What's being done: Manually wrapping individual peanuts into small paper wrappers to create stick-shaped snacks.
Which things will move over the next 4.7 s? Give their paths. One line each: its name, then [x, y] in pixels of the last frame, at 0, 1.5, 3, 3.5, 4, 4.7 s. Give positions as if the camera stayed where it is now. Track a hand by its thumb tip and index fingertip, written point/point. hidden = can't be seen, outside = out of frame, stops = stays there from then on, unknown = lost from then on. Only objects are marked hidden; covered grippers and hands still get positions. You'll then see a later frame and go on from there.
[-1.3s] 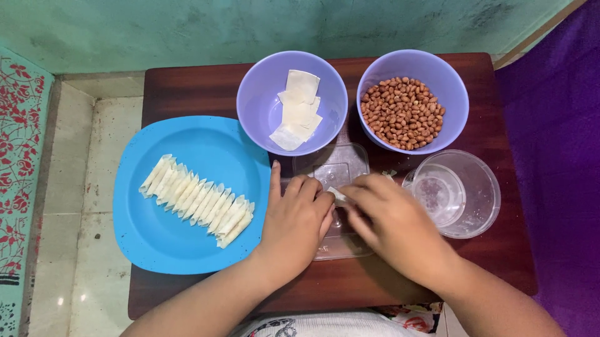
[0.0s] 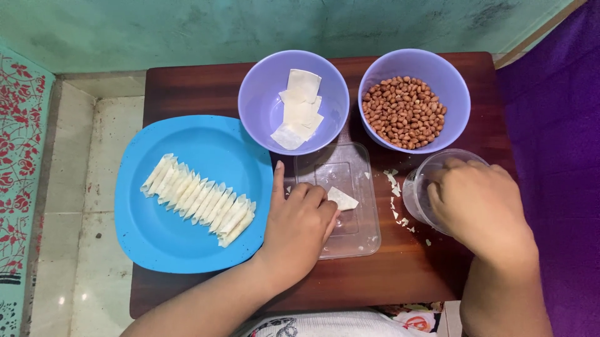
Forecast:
right hand: [436, 182]/[438, 190] [357, 211]/[343, 193] [435, 183]/[443, 201] [456, 175]/[435, 154] [353, 208]/[337, 192] [354, 202]/[344, 190]

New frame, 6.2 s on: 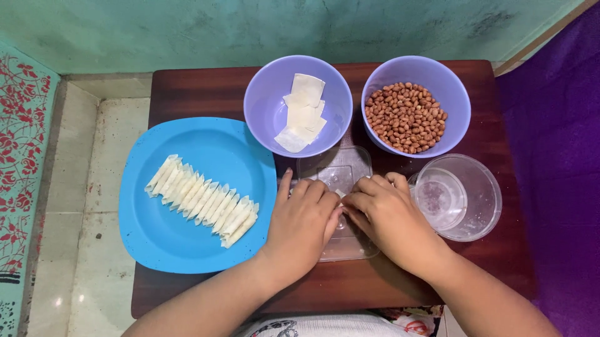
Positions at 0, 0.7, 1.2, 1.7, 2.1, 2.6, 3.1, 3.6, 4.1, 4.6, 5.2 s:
small white wrapper rolled into a stick: [339, 199] [339, 201] [337, 199] [340, 199] [340, 193] [337, 191] [337, 190] [337, 190] [338, 190] [340, 190] [328, 210]
left hand: [341, 209]/[334, 201] [340, 207]/[333, 198] [337, 201]/[331, 196] [337, 204]/[333, 195] [339, 197]/[330, 190] [338, 196]/[328, 191] [336, 194]/[329, 187] [336, 195]/[331, 187] [338, 194]/[331, 187] [341, 198]/[337, 187] [330, 214]/[333, 204]
right hand: [349, 214]/[347, 208] [349, 210]/[347, 205] [347, 210]/[344, 202] [344, 207]/[344, 199] [344, 200]/[340, 195] [342, 198]/[344, 191] [345, 197]/[342, 189] [346, 195]/[342, 188] [346, 196]/[340, 186] [348, 197]/[343, 186] [339, 217]/[332, 202]

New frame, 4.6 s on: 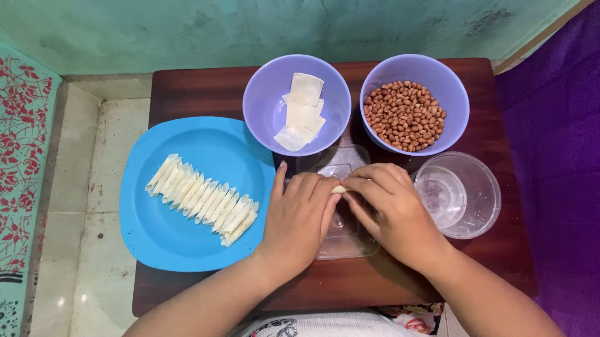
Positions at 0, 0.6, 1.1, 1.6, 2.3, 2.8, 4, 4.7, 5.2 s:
small white wrapper rolled into a stick: [338, 189] [326, 209] [247, 239] [204, 216] [213, 216] [215, 212] stops
left hand: [340, 197]/[335, 186] [328, 213]/[331, 203] [254, 244]/[249, 233] [210, 218]/[207, 208] [212, 220]/[207, 214] [212, 222]/[209, 215] [211, 215]/[206, 213] [217, 218]/[213, 215] [208, 218]/[208, 212]
right hand: [346, 195]/[341, 185] [337, 216]/[330, 200] [256, 245]/[252, 237] [220, 210]/[217, 209] [224, 211]/[220, 210] [226, 209]/[219, 208] stops

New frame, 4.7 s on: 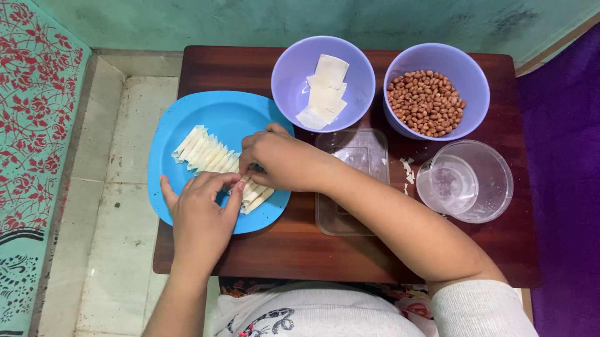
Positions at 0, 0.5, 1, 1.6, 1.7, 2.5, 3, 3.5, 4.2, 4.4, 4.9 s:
small white square wrapper: [312, 118] [312, 118] [312, 118] [317, 113] [318, 112] [328, 102] [354, 180] [351, 179] [351, 174] [351, 173] [367, 170]
left hand: [241, 185]/[237, 181] [233, 183]/[233, 178] [272, 124]/[273, 114] [301, 102]/[309, 99] [302, 100]/[310, 95] [326, 117]/[338, 60] [343, 181]/[358, 152] [340, 195]/[336, 187] [344, 194]/[341, 188] [343, 194]/[340, 190] [373, 205]/[370, 194]
right hand: [253, 176]/[247, 177] [253, 173]/[247, 175] [329, 79]/[320, 77] [334, 109]/[333, 102] [338, 112]/[337, 98] [340, 102]/[341, 68] [368, 185]/[357, 167] [360, 188]/[362, 181] [355, 198]/[364, 198] [355, 197]/[364, 197] [397, 182]/[394, 171]

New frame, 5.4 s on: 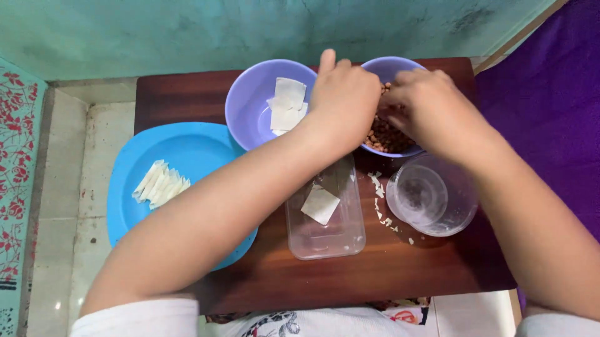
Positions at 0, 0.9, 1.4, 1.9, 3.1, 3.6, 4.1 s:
left hand: [357, 97]/[363, 103] [356, 101]/[362, 102] [334, 218]/[338, 216] [311, 214]/[309, 214] stops
right hand: [388, 117]/[382, 113] [367, 121]/[382, 117] [341, 231]/[348, 214] [324, 213]/[336, 219] [319, 217]/[322, 211] stops

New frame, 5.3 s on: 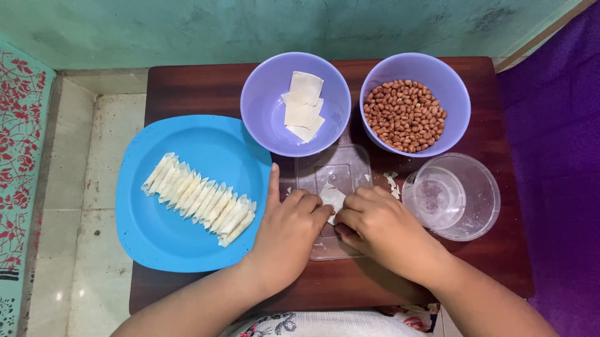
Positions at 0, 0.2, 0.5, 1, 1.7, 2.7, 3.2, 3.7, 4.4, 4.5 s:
left hand: [308, 222]/[323, 216] [309, 223]/[325, 208] [316, 220]/[320, 219] [325, 218]/[320, 218] [326, 225]/[320, 221] [305, 225]/[324, 215] [307, 226]/[326, 214] [329, 225]/[325, 217] [325, 221]/[322, 221] [326, 220]/[323, 218]
right hand: [339, 227]/[344, 224] [339, 228]/[344, 224] [343, 227]/[349, 227] [342, 225]/[347, 223] [341, 227]/[344, 222] [347, 235]/[349, 226] [338, 227]/[349, 229] [337, 230]/[351, 233] [335, 229]/[335, 208] [336, 225]/[336, 209]

